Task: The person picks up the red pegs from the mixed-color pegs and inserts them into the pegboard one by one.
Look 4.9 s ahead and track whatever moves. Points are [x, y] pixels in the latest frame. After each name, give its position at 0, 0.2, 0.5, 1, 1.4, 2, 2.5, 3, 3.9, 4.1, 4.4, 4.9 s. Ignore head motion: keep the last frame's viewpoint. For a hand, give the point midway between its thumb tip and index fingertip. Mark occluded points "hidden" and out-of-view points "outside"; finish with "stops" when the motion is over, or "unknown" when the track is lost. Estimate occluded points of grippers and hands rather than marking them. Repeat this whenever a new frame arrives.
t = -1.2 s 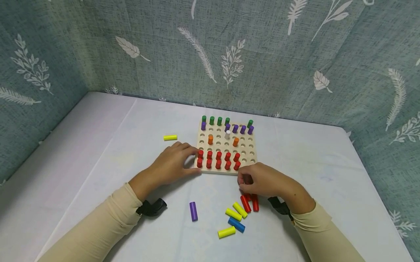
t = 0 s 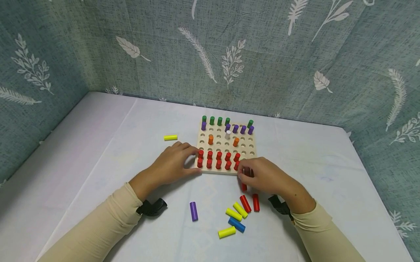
red peg: [244, 185] [244, 183] [243, 182] [245, 177] [248, 168] [246, 158] [246, 158] [246, 158] [246, 158] hidden hidden hidden
right hand: [233, 178] [234, 176] [234, 176] [238, 171] [242, 163] [242, 158] [240, 159] [239, 159] [237, 159] [235, 162] [229, 167] [228, 169]

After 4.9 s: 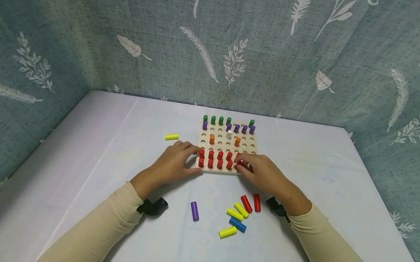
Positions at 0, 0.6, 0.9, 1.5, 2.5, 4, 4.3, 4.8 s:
red peg: [247, 204] [247, 204] [247, 204] [247, 204] [246, 207] [249, 198] [250, 190] [251, 186]
right hand: [229, 168] [230, 167] [230, 168] [234, 178] [234, 199] [235, 196] [236, 192] [237, 183]

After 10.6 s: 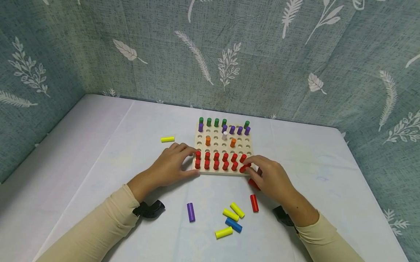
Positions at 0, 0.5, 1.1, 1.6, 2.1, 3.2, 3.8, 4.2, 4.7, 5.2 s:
red peg: [255, 185] [255, 185] [255, 185] [255, 185] [255, 185] [255, 185] [255, 185] [253, 182] [254, 185] [252, 175]
right hand: [238, 168] [239, 166] [240, 166] [241, 166] [240, 166] [239, 168] [245, 179] [245, 184] [245, 189] [244, 177]

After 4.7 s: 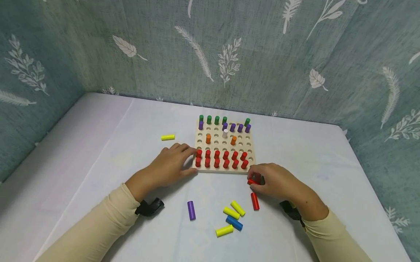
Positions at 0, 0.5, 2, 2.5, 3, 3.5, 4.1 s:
red peg: [253, 181] [251, 171] [252, 160] stops
right hand: [244, 186] [243, 173] [247, 160] stops

